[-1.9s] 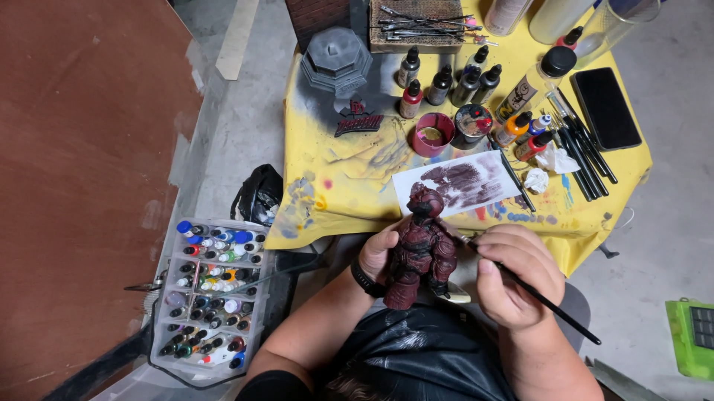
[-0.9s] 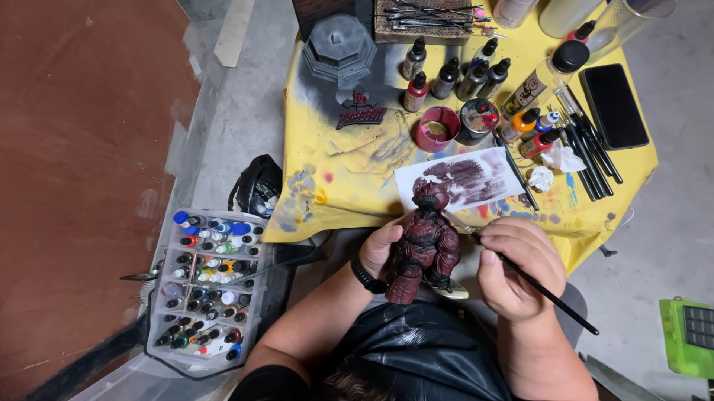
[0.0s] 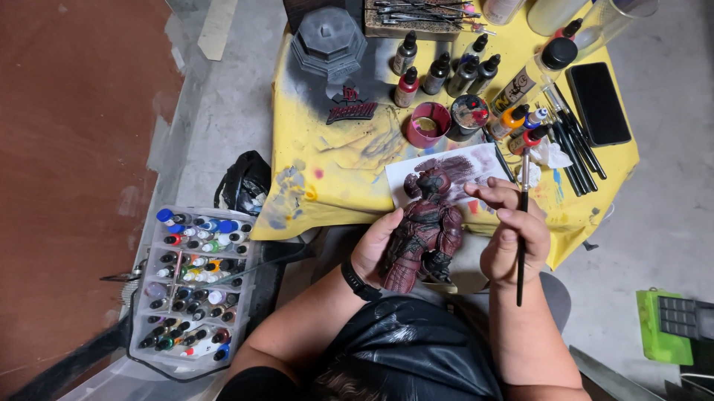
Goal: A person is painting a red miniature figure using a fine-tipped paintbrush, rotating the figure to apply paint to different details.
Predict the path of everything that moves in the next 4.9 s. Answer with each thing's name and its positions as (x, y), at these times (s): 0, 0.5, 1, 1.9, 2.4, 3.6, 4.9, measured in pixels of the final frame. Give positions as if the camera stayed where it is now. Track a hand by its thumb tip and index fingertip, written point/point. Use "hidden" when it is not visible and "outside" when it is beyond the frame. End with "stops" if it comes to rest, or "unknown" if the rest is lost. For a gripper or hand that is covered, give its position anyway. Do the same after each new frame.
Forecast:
long black-handled paintbrush: (522, 226) (518, 235) (555, 256) (528, 255) (523, 253) (527, 253) (527, 290)
left hand: (405, 212)/(441, 212) (404, 211)/(438, 213) (408, 217)/(441, 206) (412, 224)/(433, 204) (411, 224)/(435, 204) (412, 229)/(428, 202) (436, 243)/(412, 203)
right hand: (511, 234)/(497, 215) (501, 239)/(491, 216) (518, 238)/(514, 225) (500, 239)/(492, 235) (495, 233)/(486, 232) (495, 233)/(488, 234) (497, 275)/(492, 263)

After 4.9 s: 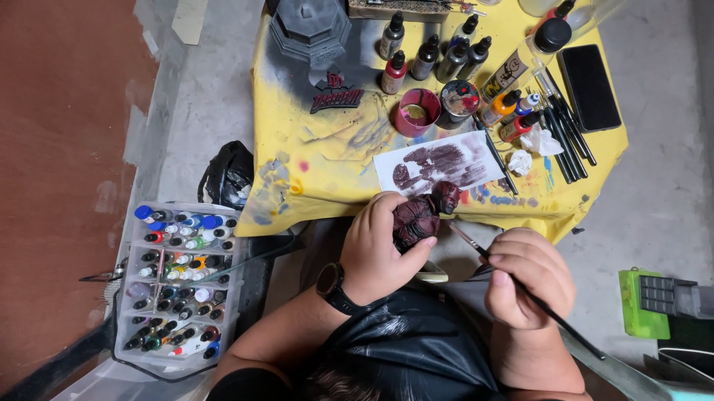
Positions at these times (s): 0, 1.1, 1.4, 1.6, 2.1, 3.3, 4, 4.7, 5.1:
dark red miniature figure: (415, 219) (412, 208) (412, 203) (412, 202) (411, 200) (407, 198) stops
long black-handled paintbrush: (524, 288) (547, 307) (527, 306) (515, 302) (511, 298) (521, 302) (517, 294) (523, 288) (529, 290)
left hand: (430, 239)/(403, 199) (419, 232)/(430, 223) stops
right hand: (494, 273)/(488, 260) (514, 284)/(510, 273) (497, 285)/(491, 275) (485, 279)/(481, 270) (480, 278)/(477, 267) (489, 278)/(482, 270) (486, 270)/(479, 262) (487, 266)/(483, 260) (496, 267)/(488, 262)

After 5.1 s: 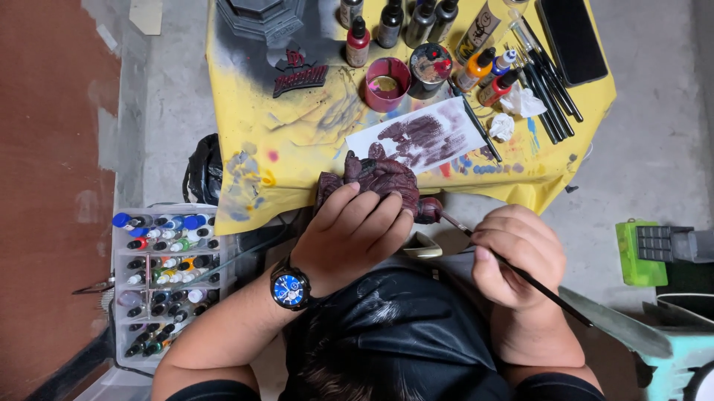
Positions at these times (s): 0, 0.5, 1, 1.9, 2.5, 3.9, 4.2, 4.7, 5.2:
dark red miniature figure: (377, 183) (378, 182) (383, 180) (393, 186) (392, 184) (375, 168) (373, 167) (369, 168) (374, 177)
long black-handled paintbrush: (514, 268) (513, 269) (529, 265) (526, 265) (517, 271) (503, 286) (499, 287) (547, 287) (548, 291)
left hand: (401, 223)/(409, 211) (398, 223)/(407, 208) (396, 219)/(404, 211) (380, 207)/(401, 199) (380, 207)/(399, 197) (377, 190)/(383, 194) (373, 193)/(381, 195) (366, 200)/(377, 202) (374, 216)/(393, 214)
right hand: (478, 249)/(471, 243) (474, 251)/(470, 246) (492, 245)/(482, 242) (493, 246)/(481, 240) (484, 254)/(472, 249) (468, 266)/(467, 258) (463, 267)/(463, 261) (508, 266)/(488, 256) (508, 270)/(488, 261)

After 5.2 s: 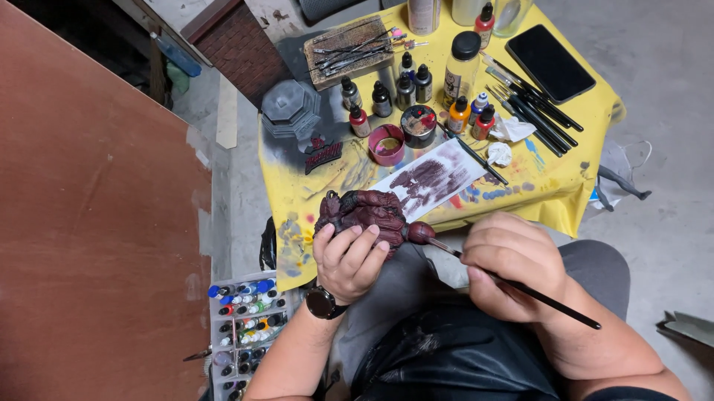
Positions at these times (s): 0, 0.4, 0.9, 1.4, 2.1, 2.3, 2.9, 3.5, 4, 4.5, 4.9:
long black-handled paintbrush: (512, 283) (496, 278) (510, 272) (509, 265) (503, 275) (504, 275) (513, 278) (514, 266) (514, 269) (522, 271) (502, 263)
left hand: (377, 248)/(391, 243) (385, 252)/(398, 245) (388, 254)/(398, 243) (377, 229)/(375, 232) (384, 229)/(364, 227) (384, 229)/(364, 228) (385, 229)/(364, 225) (388, 232)/(364, 227) (387, 231)/(364, 227) (387, 231)/(365, 225) (393, 237)/(369, 223)
right hand: (469, 268)/(461, 266) (457, 260)/(451, 263) (467, 260)/(462, 265) (466, 252)/(458, 257) (463, 259)/(454, 258) (466, 261)/(456, 258) (471, 263)/(461, 263) (473, 251)/(463, 251) (472, 257)/(463, 256) (478, 262)/(470, 259) (463, 251)/(455, 254)

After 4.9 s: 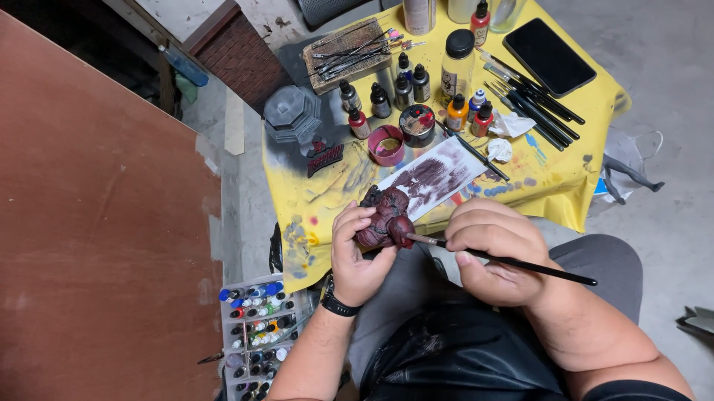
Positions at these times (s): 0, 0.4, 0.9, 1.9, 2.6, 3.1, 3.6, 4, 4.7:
dark red miniature figure: (384, 217) (383, 219) (386, 220) (390, 220) (402, 246) (401, 260) (407, 261) (402, 259) (404, 265)
long black-handled paintbrush: (500, 260) (512, 251) (508, 246) (534, 234) (533, 235) (473, 275) (493, 258) (526, 246) (485, 247)
left hand: (395, 237)/(370, 223) (395, 237)/(369, 224) (395, 237)/(372, 226) (400, 244)/(373, 220) (404, 273)/(385, 224) (401, 282)/(397, 229) (398, 283)/(400, 231) (383, 272)/(396, 223) (381, 272)/(403, 228)
right hand: (461, 248)/(454, 252) (465, 241)/(460, 245) (464, 237)/(457, 242) (485, 227)/(479, 229) (485, 234)/(477, 236) (454, 286)/(423, 272) (476, 271)/(448, 248) (520, 253)/(481, 222) (439, 247)/(436, 243)

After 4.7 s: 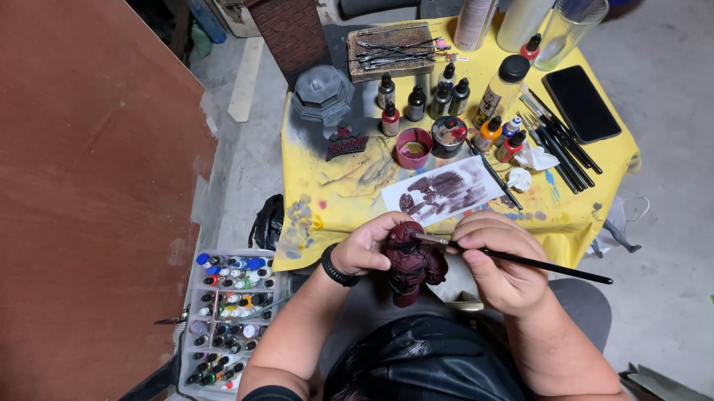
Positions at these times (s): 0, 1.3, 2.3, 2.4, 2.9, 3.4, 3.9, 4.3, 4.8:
dark red miniature figure: (411, 262) (409, 261) (415, 254) (415, 253) (415, 252) (422, 242) stops
long black-handled paintbrush: (512, 257) (511, 268) (499, 266) (498, 268) (492, 270) (525, 262) (538, 267) (538, 261) (538, 260)
left hand: (387, 263)/(416, 226) (387, 263)/(415, 223) (396, 259)/(412, 219) (397, 258)/(412, 219) (399, 257)/(413, 217) (409, 251)/(411, 209) (426, 255)/(415, 213) stops
right hand: (466, 248)/(462, 245) (463, 255)/(459, 252) (458, 245)/(454, 242) (456, 248)/(452, 245) (453, 251)/(448, 246) (483, 241)/(481, 238) (496, 244)/(493, 243) stops

